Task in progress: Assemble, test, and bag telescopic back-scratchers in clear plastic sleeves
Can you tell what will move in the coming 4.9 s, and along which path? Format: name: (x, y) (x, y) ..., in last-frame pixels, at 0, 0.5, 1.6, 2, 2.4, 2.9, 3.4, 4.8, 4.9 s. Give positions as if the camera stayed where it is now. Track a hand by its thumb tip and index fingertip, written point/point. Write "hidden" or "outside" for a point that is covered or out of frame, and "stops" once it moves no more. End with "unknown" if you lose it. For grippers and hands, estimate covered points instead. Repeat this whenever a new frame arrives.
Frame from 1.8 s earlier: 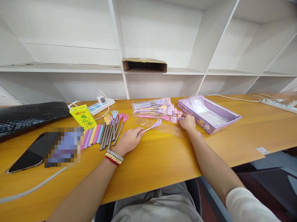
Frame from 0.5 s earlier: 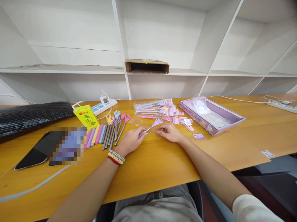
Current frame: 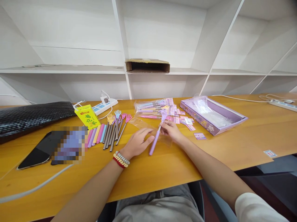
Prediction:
purple telescopic back-scratcher: (158, 132) (170, 129) (169, 129) (168, 129) (168, 130) (169, 130) (165, 134) (168, 130) (168, 131)
clear plastic sleeve: (150, 129) (149, 127) (149, 148) (152, 151) (154, 156) (145, 155) (146, 133) (150, 127) (149, 126)
left hand: (153, 137)/(154, 132) (151, 138)/(150, 133) (147, 137)/(143, 132) (149, 138)/(143, 132) (146, 136)/(141, 128) (144, 134)/(143, 121) (138, 124)/(124, 111) (151, 140)/(149, 124) (151, 140)/(151, 126)
right hand: (160, 123)/(161, 129) (168, 116)/(165, 119) (162, 126)/(165, 125) (162, 127)/(164, 128) (161, 127)/(163, 127) (160, 130)/(163, 129) (161, 141)/(163, 135) (160, 137)/(163, 128) (159, 136)/(163, 127)

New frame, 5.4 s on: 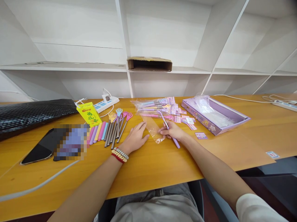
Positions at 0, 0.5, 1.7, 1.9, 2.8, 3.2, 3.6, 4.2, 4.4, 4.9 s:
purple telescopic back-scratcher: (169, 129) (169, 129) (169, 129) (167, 126) (166, 130) (164, 133) (164, 126) (161, 130) (160, 130) (156, 129)
clear plastic sleeve: (148, 122) (147, 122) (142, 120) (141, 121) (147, 120) (145, 123) (139, 120) stops
left hand: (148, 135)/(147, 122) (149, 135)/(149, 125) (150, 131)/(151, 131) (151, 132)/(152, 131) (150, 127)/(150, 123) (152, 131)/(151, 127) (145, 124)/(141, 123) (146, 125)/(145, 123) (148, 127)/(148, 125) (147, 127)/(147, 125)
right hand: (161, 133)/(165, 126) (160, 132)/(165, 125) (159, 126)/(163, 126) (159, 131)/(161, 127) (159, 130)/(163, 128) (154, 136)/(156, 134) (161, 127)/(164, 132) (160, 131)/(163, 136) (159, 132)/(163, 137) (160, 132)/(161, 132)

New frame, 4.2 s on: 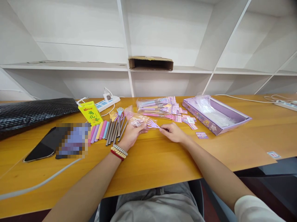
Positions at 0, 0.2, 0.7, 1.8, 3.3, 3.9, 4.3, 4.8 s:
purple telescopic back-scratcher: (162, 129) (160, 129) (157, 128) (147, 128) (165, 118) (166, 119) (164, 119) (162, 120)
clear plastic sleeve: (138, 120) (141, 121) (140, 120) (138, 124) (173, 105) (171, 110) (169, 110) (165, 115)
left hand: (147, 125)/(146, 122) (149, 127)/(148, 125) (148, 126)/(148, 124) (154, 131)/(154, 129) (155, 139)/(157, 136) (155, 135)/(158, 128) (154, 134)/(156, 128) (155, 136)/(157, 134)
right hand: (161, 130)/(164, 135) (160, 132)/(163, 136) (161, 132)/(161, 132) (152, 137)/(154, 136) (162, 122)/(162, 125) (165, 119)/(165, 119) (160, 125)/(159, 126) (159, 126)/(158, 127)

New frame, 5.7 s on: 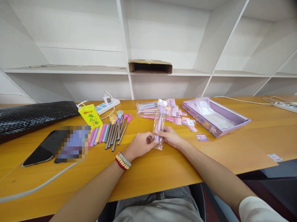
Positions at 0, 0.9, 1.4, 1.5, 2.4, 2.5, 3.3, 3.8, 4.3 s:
purple telescopic back-scratcher: (160, 123) (152, 136) (150, 133) (149, 132) stops
clear plastic sleeve: (160, 123) (152, 137) (150, 134) (148, 132) (148, 132) (148, 131) (147, 129) stops
left hand: (157, 142)/(153, 142) (151, 137)/(155, 133) (151, 135)/(156, 132) (148, 134)/(153, 130) (152, 138)/(156, 132) (154, 140)/(157, 134) stops
right hand: (156, 132)/(156, 134) (158, 147)/(161, 147) (157, 132)/(158, 141) (159, 133)/(154, 134) (159, 145)/(158, 137) (159, 145)/(159, 137) (161, 136)/(164, 134) (163, 135)/(165, 132) (159, 136)/(161, 135)

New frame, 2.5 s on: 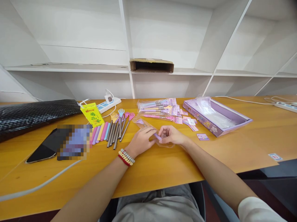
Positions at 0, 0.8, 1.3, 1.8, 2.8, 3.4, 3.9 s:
left hand: (155, 139)/(159, 133) (156, 138)/(160, 133) (154, 135)/(158, 130) (155, 137)/(159, 133) (159, 143)/(160, 135) (159, 144)/(160, 136) (163, 148)/(163, 137)
right hand: (160, 143)/(160, 136) (162, 134)/(165, 132) (164, 134)/(166, 131) (160, 134)/(162, 134) (157, 137)/(158, 137) (156, 138)/(162, 142) (158, 142)/(160, 143)

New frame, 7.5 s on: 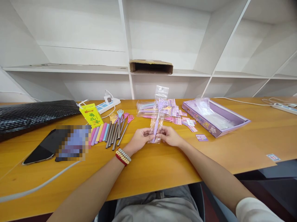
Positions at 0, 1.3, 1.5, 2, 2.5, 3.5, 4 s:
clear plastic sleeve: (159, 115) (163, 114) (163, 116) (161, 118) (161, 117) (160, 123) (162, 120)
left hand: (156, 137)/(157, 132) (157, 138)/(159, 131) (157, 138)/(158, 132) (158, 139)/(157, 137) (158, 137)/(155, 138) (157, 137)/(154, 137) (157, 136)/(155, 132)
right hand: (156, 136)/(157, 135) (156, 136)/(160, 140) (156, 136)/(159, 140) (156, 141)/(155, 140) (155, 137)/(161, 145) (155, 137)/(159, 144) (158, 135)/(160, 141)

